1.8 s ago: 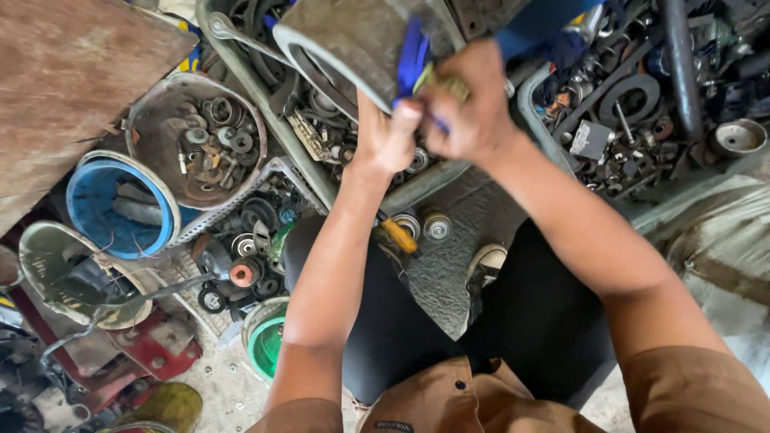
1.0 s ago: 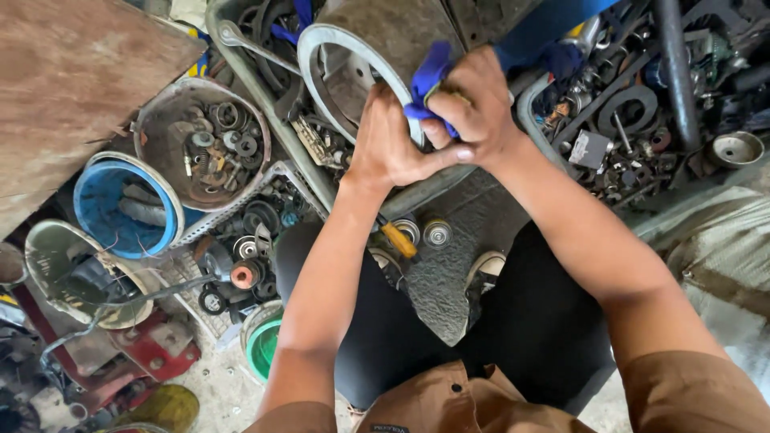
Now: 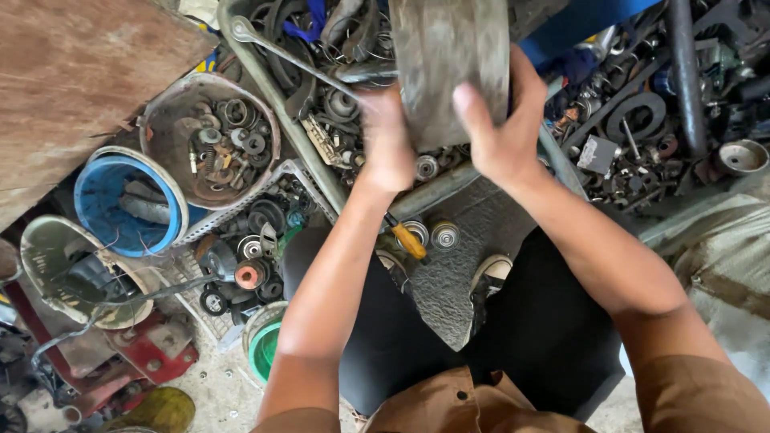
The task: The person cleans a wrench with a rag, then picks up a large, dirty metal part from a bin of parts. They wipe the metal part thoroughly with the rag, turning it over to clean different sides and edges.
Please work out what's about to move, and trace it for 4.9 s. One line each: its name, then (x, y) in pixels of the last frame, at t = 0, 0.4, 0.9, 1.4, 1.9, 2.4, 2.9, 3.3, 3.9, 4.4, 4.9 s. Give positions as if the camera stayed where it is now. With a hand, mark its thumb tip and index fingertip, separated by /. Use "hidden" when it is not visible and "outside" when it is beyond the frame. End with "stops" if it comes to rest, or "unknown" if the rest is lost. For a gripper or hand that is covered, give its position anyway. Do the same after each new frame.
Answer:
large dirty metal drum: (450, 66) (415, 78) (371, 72) (379, 96) (370, 90) (373, 86) (358, 93) (352, 93) (351, 95) (388, 75) (384, 74)
blue and yellow rag: (436, 76) (450, 71) (469, 64) (409, 77) (412, 75) (442, 54) (389, 88) (393, 82) (409, 81) (421, 120) (456, 70)
left hand: (375, 95)/(437, 61) (384, 48)/(413, 27) (294, 42)/(351, 16) (303, 63)/(362, 38) (301, 57)/(356, 35) (313, 63)/(349, 45) (300, 68)/(343, 49) (286, 70)/(327, 45) (287, 81)/(331, 51) (353, 80)/(355, 46) (404, 102)/(402, 78)
right hand: (460, 93)/(474, 52) (478, 74)/(436, 57) (500, 30)/(491, 31) (402, 103)/(390, 70) (406, 78)/(387, 48) (443, 44)/(433, 47) (389, 106)/(390, 87) (398, 113)/(399, 94) (403, 101)/(413, 88) (414, 112)/(428, 103) (447, 65)/(469, 37)

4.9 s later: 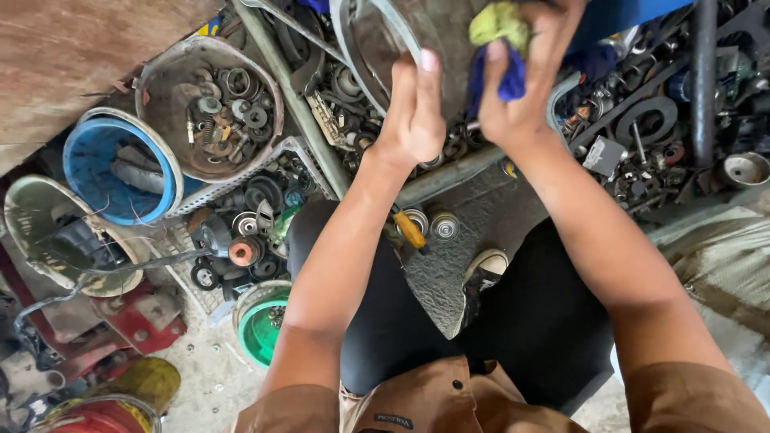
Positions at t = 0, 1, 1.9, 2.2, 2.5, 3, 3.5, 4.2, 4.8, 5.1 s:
large dirty metal drum: (415, 48) (453, 70) (377, 60) (377, 65) (389, 67) (392, 77) (403, 78) (387, 86) (402, 87) (380, 39)
blue and yellow rag: (498, 51) hidden (447, 57) (449, 60) (459, 54) (410, 43) (424, 44) (398, 48) (404, 55) (409, 51)
left hand: (434, 81)/(434, 54) (417, 54)/(456, 36) (329, 23)/outside (331, 22)/outside (345, 23)/outside (363, 19)/(406, 1) (412, 34)/(425, 36) (381, 34)/(406, 41) (365, 37)/(406, 25) (331, 45)/(379, 3)
right hand: (490, 43)/(518, 14) (468, 51)/(459, 28) (447, 75)/(475, 25) (474, 75)/(463, 23) (475, 45)/(468, 24) (436, 63)/(432, 34) unknown

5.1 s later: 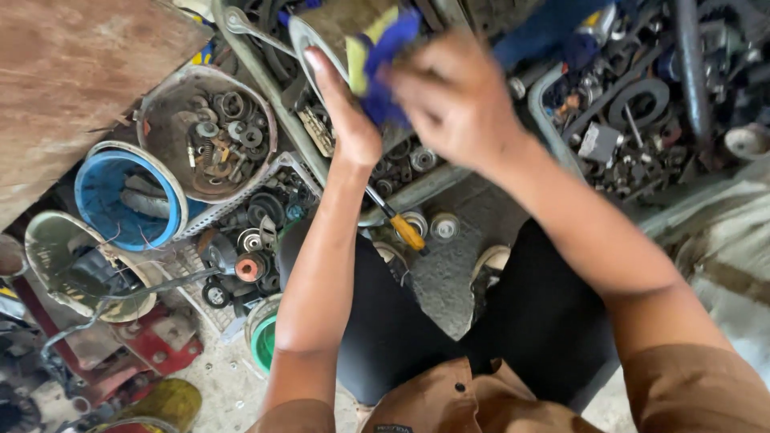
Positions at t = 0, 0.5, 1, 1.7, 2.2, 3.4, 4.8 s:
large dirty metal drum: (355, 54) (358, 40) (395, 70) (404, 113) (314, 199) (319, 183) hidden
blue and yellow rag: (380, 63) (374, 73) (399, 69) (429, 66) (337, 167) (296, 177) (410, 186)
left hand: (307, 64)/(351, 21) (346, 118)/(376, 44) (489, 178)/(451, 53) (401, 143)/(418, 134) (227, 224)/(297, 153) (262, 182)/(285, 156) (386, 145)/(446, 146)

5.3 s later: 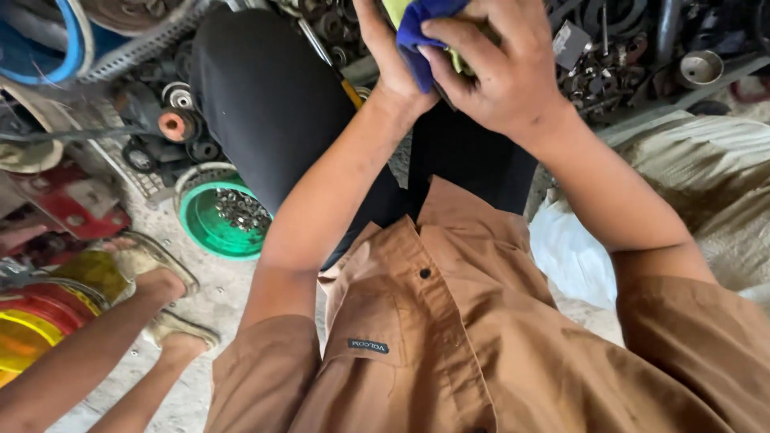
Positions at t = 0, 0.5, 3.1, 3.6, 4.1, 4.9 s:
large dirty metal drum: (415, 36) hidden (413, 58) (369, 64) (371, 69) (378, 66)
blue and yellow rag: (423, 29) hidden hidden (399, 39) (387, 55) (401, 51)
left hand: outside outside (369, 57)/(412, 35) (383, 60)/(413, 40) (358, 70)/(388, 45) (364, 59)/(391, 57)

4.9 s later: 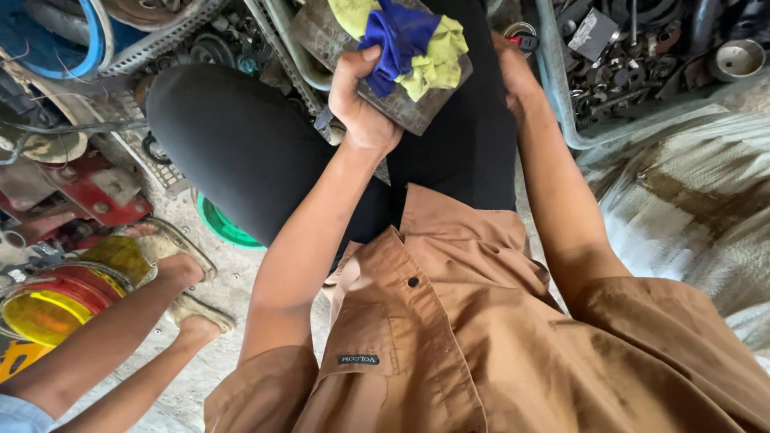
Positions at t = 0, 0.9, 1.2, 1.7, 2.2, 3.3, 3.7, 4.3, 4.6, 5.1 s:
large dirty metal drum: (379, 60) (380, 57) (371, 54) (358, 64) (342, 158) (309, 73) (366, 77) (377, 58) (378, 58) (361, 64)
blue and yellow rag: (403, 43) (416, 43) (404, 43) (378, 101) (309, 221) (362, 109) (513, 68) (548, 86) (559, 92) (555, 48)
left hand: (363, 53)/(393, 51) (385, 52)/(418, 44) (383, 48)/(415, 45) (356, 110)/(384, 87) (308, 219)/(355, 168) (299, 151)/(337, 114) (356, 120)/(397, 85) (366, 81)/(431, 88) (373, 81)/(438, 84) (363, 81)/(416, 73)
right hand: (484, 37)/(466, 26) (488, 59)/outside (428, 73)/(407, 22) (394, 146)/(394, 91) (349, 247)/(330, 216) (345, 138)/(360, 88) (508, 91)/(524, 54) (520, 121)/(513, 111) (553, 101)/(547, 103) (606, 8)/outside

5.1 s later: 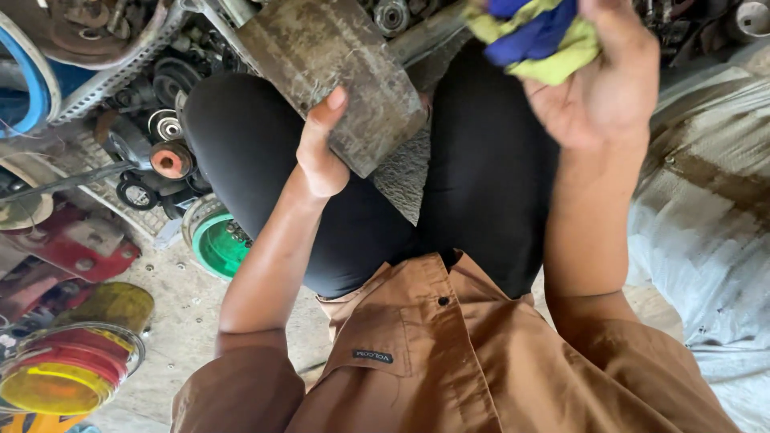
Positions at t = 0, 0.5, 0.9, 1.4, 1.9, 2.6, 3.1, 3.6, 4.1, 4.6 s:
large dirty metal drum: (331, 78) (329, 78) (328, 90) (335, 92) (326, 96) (318, 97) (317, 97) (284, 103) (245, 200) (245, 181)
blue and yellow rag: (535, 34) (378, 57) (384, 108) (379, 129) (365, 113) (356, 100) (340, 130) (278, 102) (245, 232) (260, 209)
left hand: (334, 99)/(391, 77) (357, 112)/(395, 82) (372, 137)/(396, 115) (383, 152)/(401, 137) (351, 142)/(388, 127) (333, 152)/(381, 103) (360, 177)/(393, 129) (342, 168)/(349, 92) (337, 283)/(327, 218) (173, 223)/(196, 164)
right hand: outside (379, 76)/outside (385, 148)/(404, 90) (385, 168)/(403, 93) (360, 155)/(371, 76) (379, 131)/(378, 77) (374, 157)/(368, 139) (310, 110)/(296, 93) (278, 261)/(243, 246) (297, 226)/(262, 212)

